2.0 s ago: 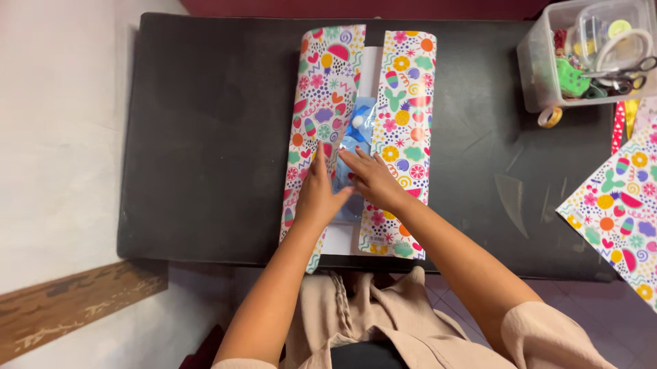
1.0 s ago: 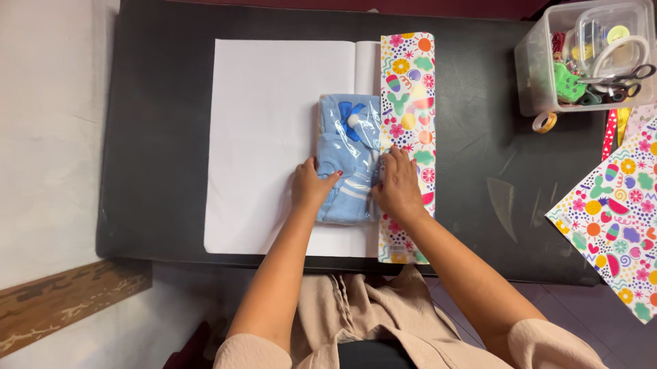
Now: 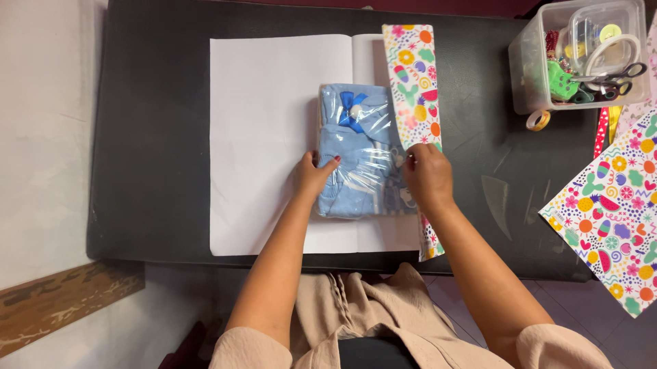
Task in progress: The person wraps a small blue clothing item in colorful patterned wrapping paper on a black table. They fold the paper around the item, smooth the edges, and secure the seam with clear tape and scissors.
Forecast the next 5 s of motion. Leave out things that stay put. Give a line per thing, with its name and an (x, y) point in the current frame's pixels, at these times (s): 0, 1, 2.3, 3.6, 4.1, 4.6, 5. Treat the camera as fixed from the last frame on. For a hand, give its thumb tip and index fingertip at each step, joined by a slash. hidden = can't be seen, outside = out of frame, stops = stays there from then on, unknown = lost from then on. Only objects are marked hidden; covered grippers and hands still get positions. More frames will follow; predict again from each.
colorful patterned wrapping paper sheet: (300, 141) (297, 142) (304, 144) (308, 144) (310, 141) (366, 130) (364, 132)
blue clothing item in clear plastic: (365, 151) (342, 152) (333, 146) (341, 149) (341, 149) hidden hidden
left hand: (341, 161)/(315, 155) (330, 162)/(315, 161) (364, 186)/(365, 157) (249, 180)/(217, 176) (285, 168)/(270, 155) (386, 172)/(384, 163) (392, 172)/(385, 172)
right hand: (410, 158)/(411, 154) (366, 155)/(365, 151) (383, 169)/(397, 139) (358, 179)/(368, 148) (357, 177)/(366, 146) (391, 162)/(384, 144) (406, 154)/(401, 140)

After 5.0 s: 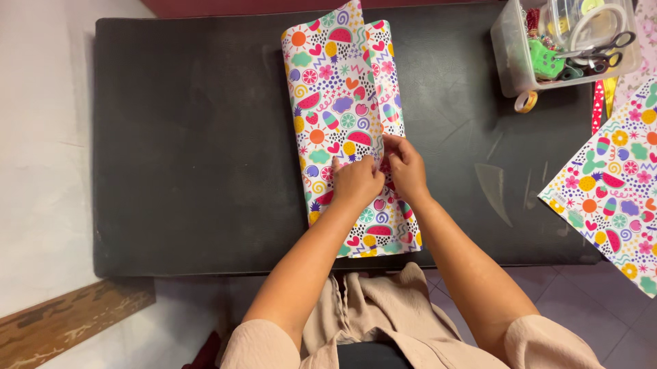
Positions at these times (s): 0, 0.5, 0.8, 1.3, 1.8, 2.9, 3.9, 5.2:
colorful patterned wrapping paper sheet: (347, 133) (350, 136) (353, 136) (364, 140) (366, 143) (360, 141) (294, 146) (307, 145)
blue clothing item in clear plastic: hidden hidden hidden hidden hidden hidden (344, 146) (376, 147)
left hand: (378, 172)/(372, 172) (377, 182)/(376, 172) (364, 179)/(359, 160) (321, 162)/(309, 154) (324, 161)/(317, 154) (319, 157)/(318, 152) (360, 191)/(323, 160) (334, 174)/(326, 161)
right hand: (392, 152)/(386, 139) (381, 154)/(391, 157) (386, 155)/(395, 160) (399, 155)/(408, 159) (406, 157)/(416, 162) (392, 161)/(388, 156) (365, 186)/(364, 163) (411, 175)/(425, 149)

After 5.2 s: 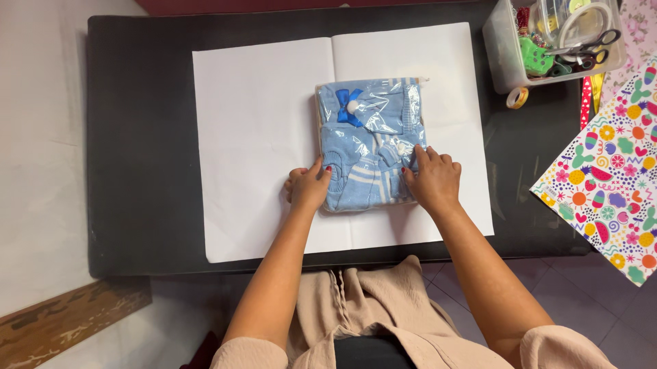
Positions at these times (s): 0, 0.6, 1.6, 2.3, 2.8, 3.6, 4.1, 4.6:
colorful patterned wrapping paper sheet: (303, 144) (302, 142) (303, 143) (300, 145) (302, 146) (309, 149) (314, 146) (317, 134)
blue clothing item in clear plastic: (372, 145) (373, 145) (371, 145) (352, 144) (356, 147) stops
left hand: (330, 172)/(322, 160) (339, 175)/(312, 152) (366, 192)/(344, 152) (364, 192)/(343, 152) (357, 190)/(343, 156) (242, 200)/(215, 191) (232, 195)/(221, 195) (333, 174)/(325, 166)
right hand: (406, 173)/(419, 147) (448, 160)/(469, 143) (447, 162)/(461, 160) (385, 169)/(385, 163) (382, 179)/(382, 153) (383, 174)/(387, 148) stops

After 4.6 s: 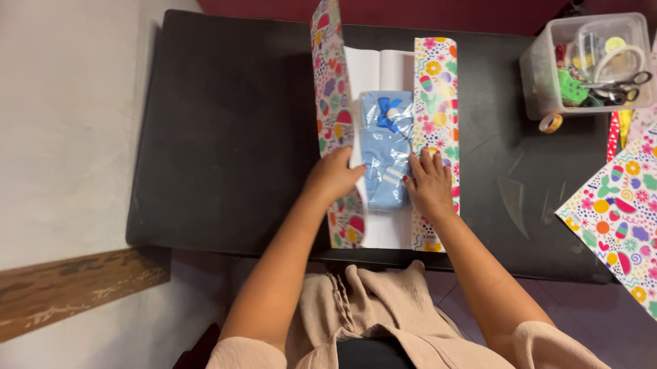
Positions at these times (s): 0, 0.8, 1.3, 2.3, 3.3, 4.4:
colorful patterned wrapping paper sheet: (347, 133) (392, 145) (393, 139) (387, 147) (391, 146) (408, 137)
left hand: (363, 167)/(355, 160) (436, 195)/(431, 186) (435, 197)/(427, 193) (425, 209)/(428, 173) (425, 212)/(431, 175) (440, 202)/(446, 165)
right hand: (406, 179)/(412, 154) (442, 166)/(431, 156) (433, 163)/(436, 162) (438, 196)/(441, 198) (439, 207)/(444, 193) (462, 238)/(461, 238)

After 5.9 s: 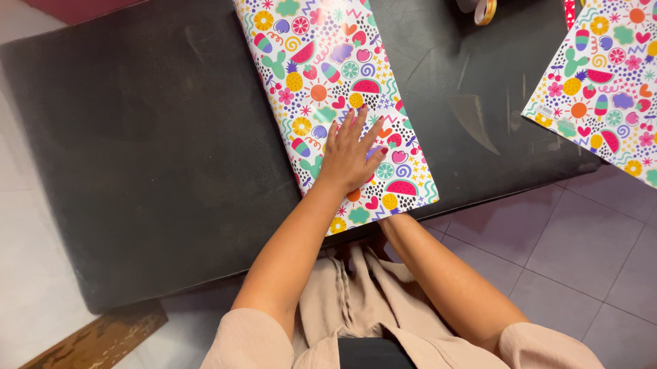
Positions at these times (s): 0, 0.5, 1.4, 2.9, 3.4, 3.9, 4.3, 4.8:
left hand: (384, 151)/(382, 119) (388, 152)/(384, 118) (391, 157)/(387, 119) (403, 182)/(392, 135) (400, 180)/(388, 139) (364, 164)/(337, 133) (300, 155)/(276, 151) (300, 149)/(290, 148)
right hand: (371, 152)/(367, 135) (370, 163)/(371, 143) (393, 188)/(388, 179) (414, 182)/(410, 165) (408, 154)/(410, 151) (406, 145)/(410, 153) (406, 146)/(409, 151) (404, 147)/(403, 139)

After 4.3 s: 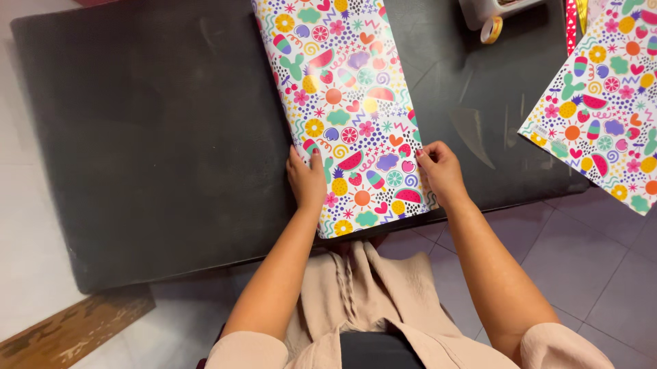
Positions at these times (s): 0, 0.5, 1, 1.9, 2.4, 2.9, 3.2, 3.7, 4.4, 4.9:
colorful patterned wrapping paper sheet: (345, 105) (345, 105) (346, 107) (350, 105) (355, 97) (356, 101) (355, 105) (356, 97) (356, 100) (353, 104)
left hand: (316, 151)/(292, 145) (317, 145)/(306, 144) (306, 148)/(322, 146) (309, 146)/(319, 142) (310, 148)/(305, 140) (334, 139)/(315, 148) (330, 137)/(314, 149) (317, 136)/(321, 142) (338, 154)/(303, 136) (337, 159)/(306, 142)
right hand: (419, 152)/(421, 157) (417, 153)/(417, 145) (422, 153)/(424, 152) (430, 154)/(432, 153) (427, 154)/(430, 154) (429, 151)/(429, 133) (430, 148)/(429, 129) (431, 148)/(432, 130) (430, 140)/(425, 133) (411, 149)/(412, 116)

